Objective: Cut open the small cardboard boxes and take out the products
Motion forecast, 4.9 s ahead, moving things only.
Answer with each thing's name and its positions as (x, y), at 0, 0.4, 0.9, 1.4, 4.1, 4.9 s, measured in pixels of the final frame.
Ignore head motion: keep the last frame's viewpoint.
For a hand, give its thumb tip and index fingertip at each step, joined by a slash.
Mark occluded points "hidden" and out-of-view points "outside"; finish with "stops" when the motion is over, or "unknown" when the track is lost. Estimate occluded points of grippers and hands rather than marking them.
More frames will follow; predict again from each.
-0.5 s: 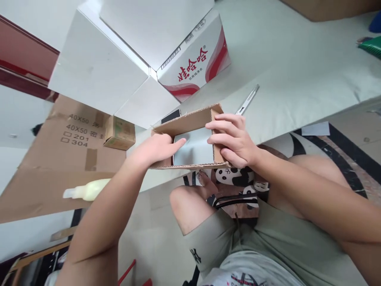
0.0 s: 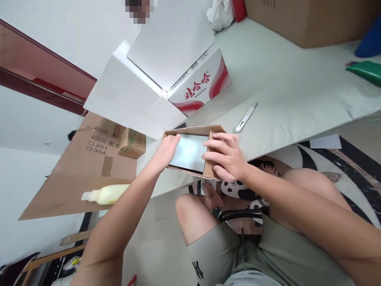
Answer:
plain brown cardboard box: (193, 151) (195, 151) (191, 152) (188, 154) (212, 108) (212, 108)
white and light blue product box: (189, 153) (189, 151) (183, 152) (182, 153) (202, 260) (217, 267)
left hand: (179, 132)/(180, 144) (179, 144)/(179, 137) (175, 140)/(178, 142) (172, 138)/(181, 141) (153, 230)/(168, 211) (203, 262)/(206, 224)
right hand: (213, 164)/(202, 157) (213, 167)/(201, 159) (208, 164)/(197, 159) (208, 167)/(196, 160) (208, 240)/(210, 252) (249, 279)/(244, 223)

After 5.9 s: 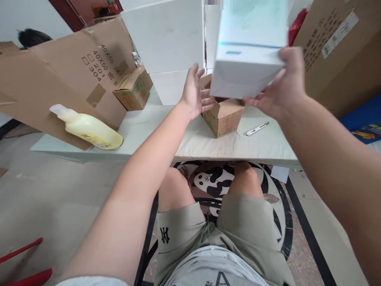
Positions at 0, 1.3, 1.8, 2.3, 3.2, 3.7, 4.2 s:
plain brown cardboard box: (222, 113) (222, 113) (222, 113) (225, 109) (317, 81) (295, 78) (271, 76)
white and light blue product box: (250, 46) (276, 76) (271, 69) (271, 69) (271, 69) hidden hidden
left hand: (201, 72)/(210, 80) (190, 145)/(190, 138) stops
right hand: (283, 52)/(251, 64) (295, 84)/(289, 86) unknown

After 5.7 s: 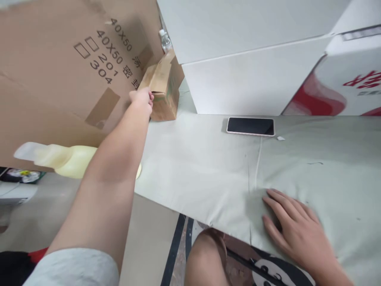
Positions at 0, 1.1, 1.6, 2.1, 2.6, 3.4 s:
cardboard box with green print: (163, 87) outside outside outside outside outside
right hand: (263, 214)/(262, 199) outside outside outside unknown

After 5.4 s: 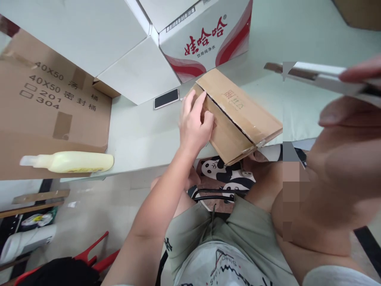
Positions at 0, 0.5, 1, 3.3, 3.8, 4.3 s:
cardboard box with green print: (232, 115) (234, 114) hidden (199, 98) (188, 106) (179, 118)
white utility knife: hidden (317, 80) (270, 104) (266, 99) stops
left hand: (211, 110)/(207, 95) (243, 152)/(232, 117) unknown

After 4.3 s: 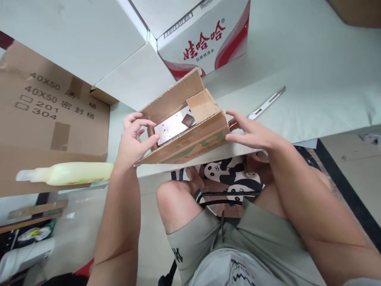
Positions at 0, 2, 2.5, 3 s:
cardboard box with green print: (183, 123) (174, 136) (170, 145) (170, 143)
white Super Meal product box: (175, 127) (138, 150) (174, 142) (185, 137)
left hand: (158, 134)/(152, 130) (118, 154)/(133, 154) (121, 152)/(134, 154) (120, 151)/(133, 151)
right hand: (222, 136)/(220, 112) (151, 162)/(170, 161) (184, 160)/(171, 135) (197, 151)/(189, 127)

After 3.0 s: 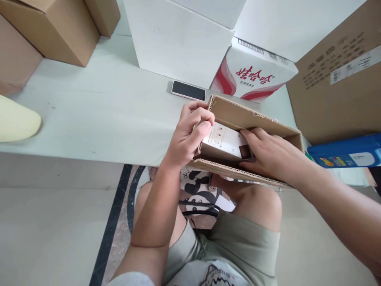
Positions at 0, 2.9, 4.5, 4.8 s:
cardboard box with green print: (245, 143) (284, 117) (271, 101) (296, 107)
white Super Meal product box: (227, 141) outside (283, 88) (283, 88)
left hand: (209, 123)/(213, 131) (283, 60)/(269, 66) (206, 122)/(204, 126) (203, 117)/(199, 124)
right hand: (241, 160)/(240, 135) outside (287, 116)/(286, 112) (331, 133)/(337, 125)

